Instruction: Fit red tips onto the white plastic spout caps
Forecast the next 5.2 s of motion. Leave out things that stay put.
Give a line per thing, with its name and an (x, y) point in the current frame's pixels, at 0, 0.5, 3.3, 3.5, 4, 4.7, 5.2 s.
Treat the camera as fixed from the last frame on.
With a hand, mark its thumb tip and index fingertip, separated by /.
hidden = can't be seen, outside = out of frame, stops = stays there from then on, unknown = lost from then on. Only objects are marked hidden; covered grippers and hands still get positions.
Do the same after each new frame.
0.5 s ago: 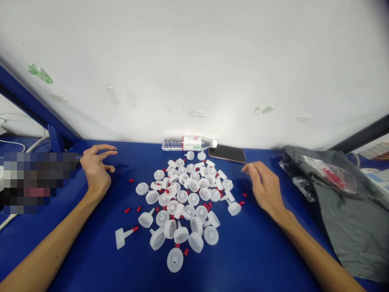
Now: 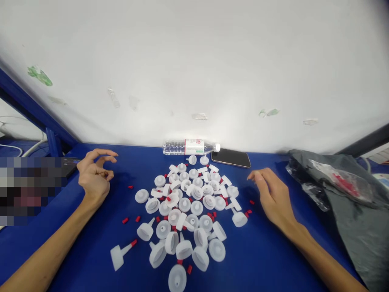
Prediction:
white spout cap: (118, 256) (118, 256) outside outside outside outside outside
small red tip: (252, 202) (252, 202) (252, 202) (252, 202) (247, 212) (256, 214) outside
left hand: (110, 149)/(111, 146) (120, 154)/(117, 153) outside outside/(232, 290) outside/(231, 287) outside/(230, 282) outside
right hand: (257, 174)/(249, 181) (254, 174)/(248, 181) (261, 209)/(257, 202) (256, 209)/(249, 199) (249, 208)/(242, 204) (264, 214)/(258, 210) outside

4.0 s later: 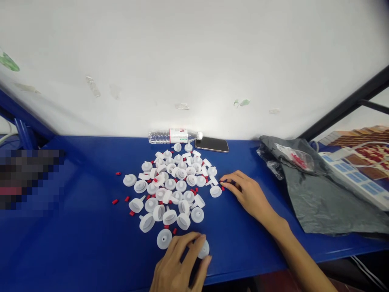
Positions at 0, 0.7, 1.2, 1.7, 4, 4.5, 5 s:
white spout cap: (203, 248) (202, 245) (204, 244) (200, 242) (88, 214) stops
small red tip: (223, 187) (229, 187) (210, 248) (203, 245) (79, 212) stops
small red tip: (132, 213) (132, 213) (132, 213) (132, 213) (132, 213) (132, 213) (136, 238)
left hand: (201, 255)/(206, 238) (201, 254)/(206, 234) (201, 253)/(211, 248) (201, 254)/(210, 248) (156, 255)/(160, 239) (127, 222)/(125, 214) (129, 248)/(135, 236)
right hand: (224, 183)/(220, 182) (234, 186)/(231, 184) (214, 248)/(204, 243) (211, 245)/(205, 240) (189, 226)/(190, 221) unknown

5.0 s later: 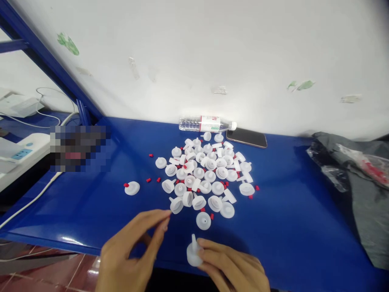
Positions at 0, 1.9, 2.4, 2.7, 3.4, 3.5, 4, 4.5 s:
white spout cap: (204, 220) (204, 220) (202, 221) (201, 221) (136, 217) (133, 208) (134, 199) (134, 199)
white spout cap: (227, 210) (227, 210) (227, 210) (227, 210) (227, 210) (227, 209) (226, 210) (218, 246)
small red tip: (169, 216) (125, 183) stops
small red tip: (212, 217) (210, 217) (216, 226) (198, 217) (130, 217) (126, 207) (128, 197) (128, 197)
small red tip: (203, 210) (203, 210) (203, 210) (203, 210) (203, 210) (203, 210) (203, 210) (209, 228)

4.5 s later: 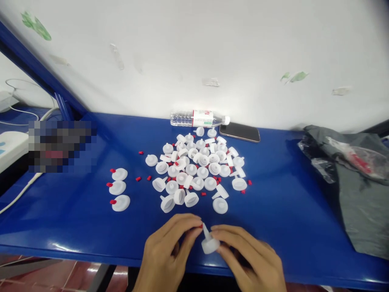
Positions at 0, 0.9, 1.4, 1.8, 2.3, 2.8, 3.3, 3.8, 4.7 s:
white spout cap: (210, 243) (197, 258) (122, 215) (109, 189) stops
white spout cap: (222, 191) (222, 191) (222, 191) (221, 193) (244, 201) (221, 222) (197, 241) (114, 200) (94, 189)
white spout cap: (220, 205) (220, 205) (220, 205) (220, 205) (220, 205) (220, 205) (220, 205) (220, 205) (216, 221)
small red tip: (200, 226) (189, 239) (117, 214) (101, 187) stops
small red tip: (139, 178) (139, 178) (139, 178) (139, 178) (139, 181) (162, 194) (189, 234) (106, 199) (86, 185)
left hand: (195, 226)/(203, 224) (193, 245)/(195, 232) (112, 222)/(117, 209) unknown
right hand: (219, 243)/(212, 239) (208, 256)/(200, 250) (225, 200)/(227, 193) (223, 196)/(225, 200) (256, 206)/(256, 181) (222, 229)/(221, 214) (195, 250)/(196, 235) unknown

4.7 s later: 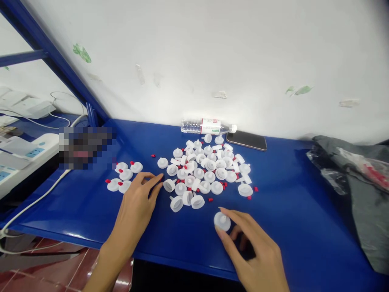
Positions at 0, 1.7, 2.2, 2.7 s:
white spout cap: (222, 221) (157, 215) (132, 201) (128, 195)
white spout cap: (245, 190) (245, 190) (245, 190) (248, 210)
small red tip: (162, 178) (150, 211) (128, 199) (123, 193)
left hand: (159, 181)/(162, 175) (159, 226)/(161, 213) (131, 197)/(121, 194) unknown
right hand: (221, 228)/(219, 212) (220, 235)/(214, 226) (238, 194)/(247, 185) (246, 217)/(250, 206)

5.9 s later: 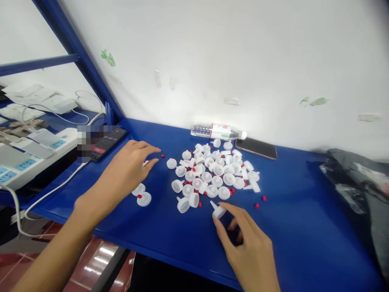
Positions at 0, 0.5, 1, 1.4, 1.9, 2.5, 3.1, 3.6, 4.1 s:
white spout cap: (219, 211) (220, 213) (218, 228) (213, 231) (160, 215) (150, 200) stops
white spout cap: (183, 204) (183, 204) (183, 204) (183, 204) (183, 204) (183, 204) (200, 223) (240, 216) (239, 215)
small red tip: (163, 156) (164, 153) (192, 217) (200, 225) (156, 214) (146, 197) stops
small red tip: (200, 204) (200, 204) (200, 204) (200, 204) (200, 204) (200, 204) (200, 204) (211, 208) hidden
left hand: (159, 158)/(161, 154) (163, 154)/(163, 155) (195, 217)/(199, 212) (206, 226)/(207, 224) (156, 218)/(158, 213) (150, 206)/(146, 193) (200, 227)/(201, 225) (207, 211)/(209, 202) (217, 217)/(221, 215)
right hand: (219, 218)/(220, 206) (222, 220)/(221, 208) (221, 237)/(220, 216) (215, 242)/(212, 219) (220, 229)/(212, 221) (218, 223)/(209, 214) (208, 242)/(203, 219) (235, 219)/(241, 204) (236, 221)/(239, 205)

